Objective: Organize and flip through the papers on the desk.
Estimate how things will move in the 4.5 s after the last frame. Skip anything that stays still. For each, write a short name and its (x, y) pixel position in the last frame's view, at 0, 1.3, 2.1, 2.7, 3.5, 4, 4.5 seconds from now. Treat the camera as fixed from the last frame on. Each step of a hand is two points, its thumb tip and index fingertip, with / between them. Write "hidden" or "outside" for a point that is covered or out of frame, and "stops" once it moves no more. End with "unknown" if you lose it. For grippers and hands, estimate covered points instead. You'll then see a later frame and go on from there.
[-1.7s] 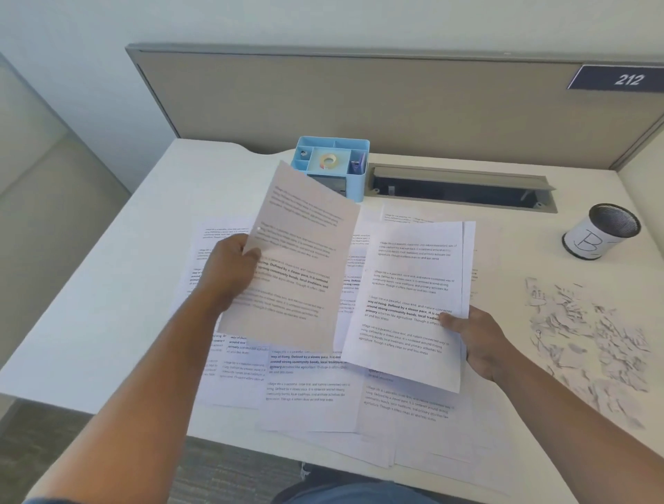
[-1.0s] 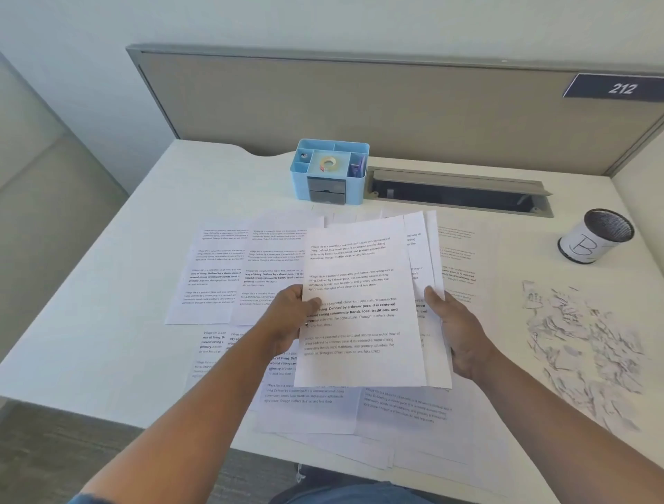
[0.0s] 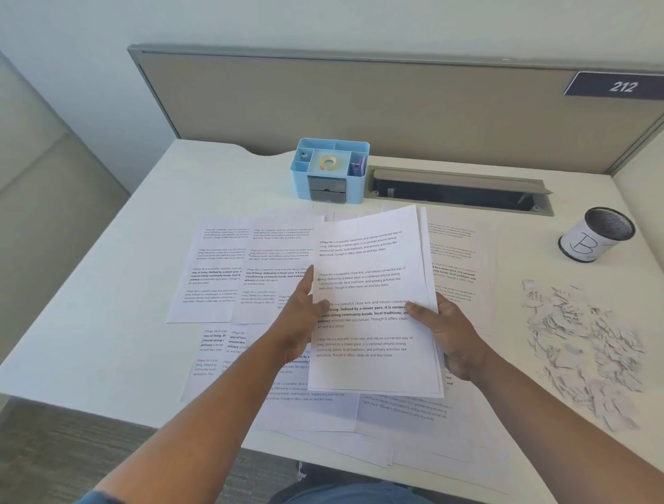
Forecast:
stack of printed papers: (376, 303) (380, 315) (372, 306) (358, 292) (379, 300) (356, 299) (326, 293)
printed paper sheet: (301, 382) (301, 382) (290, 365) (242, 305) (286, 291) (307, 313) (274, 292)
left hand: (328, 306)/(318, 268) (326, 316)/(329, 306) (294, 347)/(268, 334) (248, 278)/(253, 280) (268, 268)/(275, 270) (290, 288)/(295, 283) (282, 274)/(289, 273)
right hand: (407, 307)/(400, 295) (412, 319)/(406, 305) (398, 315)/(394, 299) (384, 301)/(383, 287) (394, 311)/(388, 294) (399, 272)/(393, 272) (354, 295)/(353, 285)

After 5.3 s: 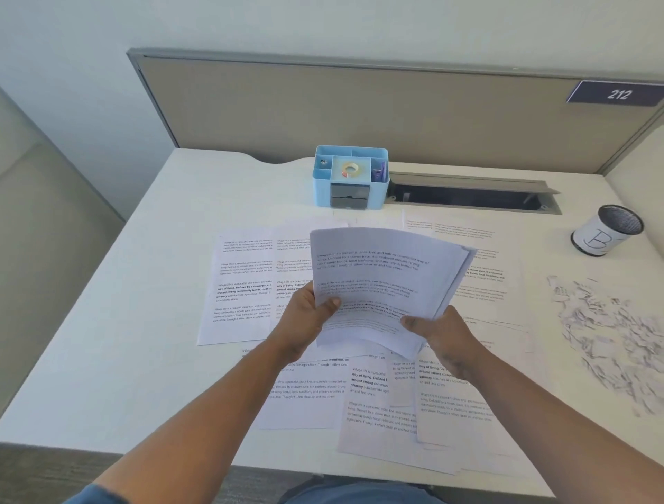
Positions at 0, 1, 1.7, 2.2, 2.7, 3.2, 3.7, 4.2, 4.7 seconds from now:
stack of printed papers: (382, 291) (421, 303) (414, 323) (371, 307) (345, 279) (341, 274) (342, 277) (347, 280) (365, 279)
printed paper sheet: (242, 284) (242, 284) (242, 284) (242, 284) (242, 284) (249, 281) (255, 259) (243, 228) (293, 256)
left hand: (336, 302)/(345, 284) (381, 309)/(386, 299) (374, 332)/(378, 323) (321, 308)/(316, 306) (251, 285)/(216, 289) (249, 288)/(210, 288) (223, 259)/(225, 258) (195, 218)/(205, 208) (245, 257)/(248, 250)
right hand: (399, 319)/(398, 301) (461, 315)/(453, 303) (463, 320)/(452, 321) (406, 304)/(399, 301) (379, 280)/(374, 276) (374, 273)/(368, 268) (377, 274)/(370, 269) (384, 280)/(377, 275) (384, 281)/(375, 276)

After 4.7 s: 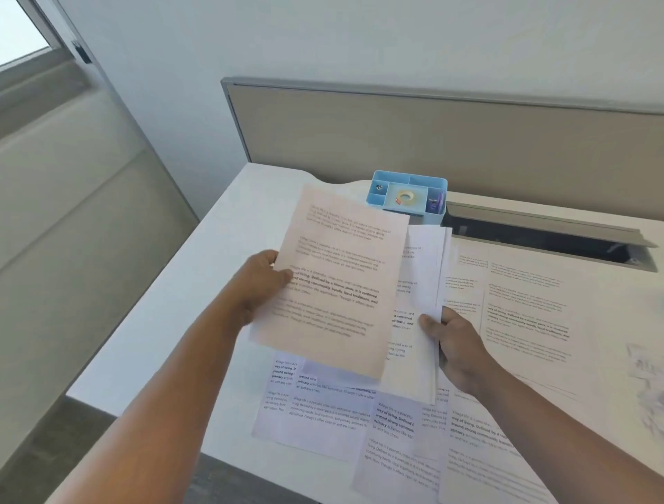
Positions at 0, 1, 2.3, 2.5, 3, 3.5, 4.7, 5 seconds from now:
stack of printed papers: (403, 314) (380, 324) (397, 335) (395, 351) (389, 304) (421, 293) (426, 325) (424, 328)
printed paper sheet: (332, 281) (375, 322) hidden hidden hidden hidden hidden hidden
left hand: (288, 275)/(291, 269) (324, 323)/(330, 306) (353, 334)/(356, 320) (357, 344)/(361, 330) (355, 318)/(354, 297) (353, 307)/(344, 292) (356, 340)/(367, 323) (363, 341)/(366, 324)
right hand: (422, 320)/(414, 312) (434, 319)/(416, 316) (430, 330)/(420, 306) (435, 363)/(423, 334) (434, 334)/(425, 323) (481, 331)/(480, 308) (485, 366)/(474, 344) (481, 372)/(471, 346)

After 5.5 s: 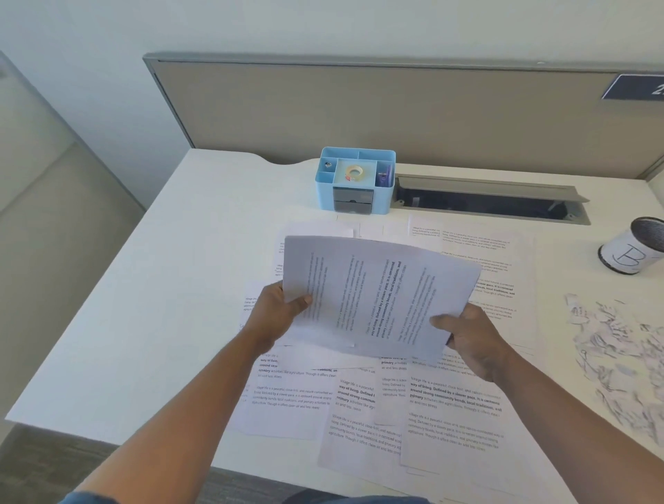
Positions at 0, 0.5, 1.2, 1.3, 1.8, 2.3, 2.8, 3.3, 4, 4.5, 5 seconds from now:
stack of printed papers: (373, 298) (367, 306) (399, 278) (398, 275) (386, 276) (387, 279) (389, 285) (391, 296) (407, 286) (410, 290) (401, 292)
small bunch of printed sheets: (311, 231) (311, 231) (311, 231) (311, 231) (306, 275) (309, 276) (307, 279) (282, 255) (322, 281) (323, 287) (297, 245)
left hand: (310, 299)/(313, 286) (310, 275)/(316, 272) (290, 297)/(277, 282) (292, 300)/(272, 286) (301, 305)/(269, 288) (289, 297)/(281, 285) (272, 291)/(280, 284) (236, 256)/(254, 246) (278, 299)/(285, 288) (277, 291)/(288, 288) (247, 263)/(257, 256)
right hand: (430, 318)/(424, 301) (417, 303)/(408, 301) (432, 296)/(426, 287) (429, 293)/(424, 284) (416, 291)/(412, 284) (417, 295)/(413, 286) (421, 303)/(416, 293) (424, 309)/(418, 301) (420, 292)/(408, 289) (409, 314)/(407, 299) (430, 308)/(429, 295)

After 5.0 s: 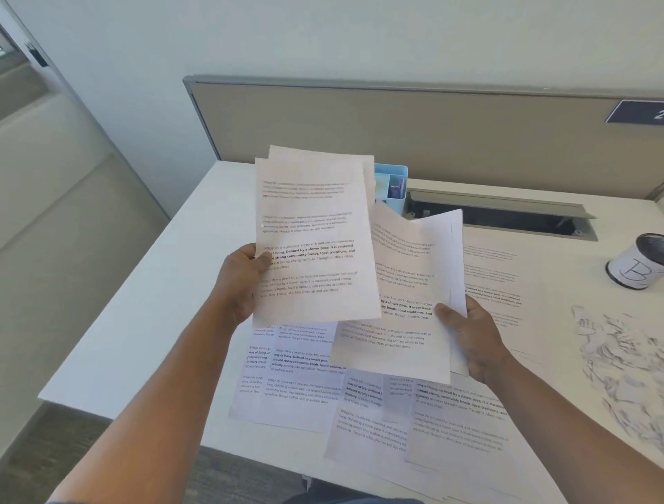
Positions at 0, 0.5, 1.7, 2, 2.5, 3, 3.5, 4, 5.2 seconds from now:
stack of printed papers: (410, 293) (411, 294) (374, 294) (372, 296) (363, 271) (405, 277) (433, 313) stops
small bunch of printed sheets: (315, 241) (330, 243) (370, 294) hidden hidden hidden hidden hidden hidden
left hand: (268, 259)/(278, 253) (288, 268)/(298, 261) (331, 295)/(337, 288) (330, 292)/(336, 279) (332, 280)/(329, 267) (327, 287)/(326, 273) (370, 327)/(373, 305) (368, 323)/(369, 306) (376, 319)/(376, 307)
right hand: (437, 308)/(436, 296) (434, 304)/(434, 293) (407, 316)/(403, 292) (413, 305)/(404, 285) (398, 314)/(398, 294) (461, 311)/(456, 289) (491, 331)/(489, 316) stops

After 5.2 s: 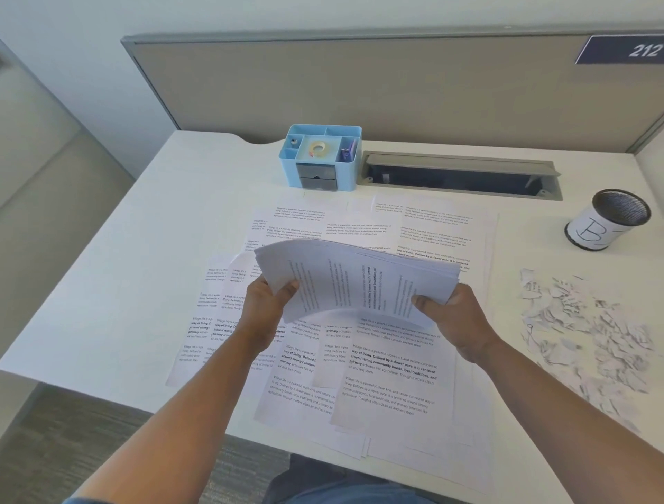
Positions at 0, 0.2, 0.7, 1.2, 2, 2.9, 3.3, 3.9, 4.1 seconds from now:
stack of printed papers: (358, 281) (356, 285) (356, 290) (356, 290) (353, 292) (289, 276) (213, 290) (200, 321) (192, 318)
left hand: (300, 288)/(300, 275) (307, 296)/(300, 282) (306, 306)/(302, 292) (304, 307)/(301, 295) (294, 313)/(296, 301) (266, 302)/(268, 286) (190, 306)/(196, 293) (172, 323)/(186, 314) (167, 331)/(184, 323)
right hand: (413, 298)/(410, 284) (412, 304)/(410, 289) (412, 305)/(409, 295) (407, 312)/(407, 296) (405, 306)/(399, 296) (320, 314)/(317, 300) (264, 320)/(271, 306) (233, 328)/(232, 314) (230, 324)/(225, 311)

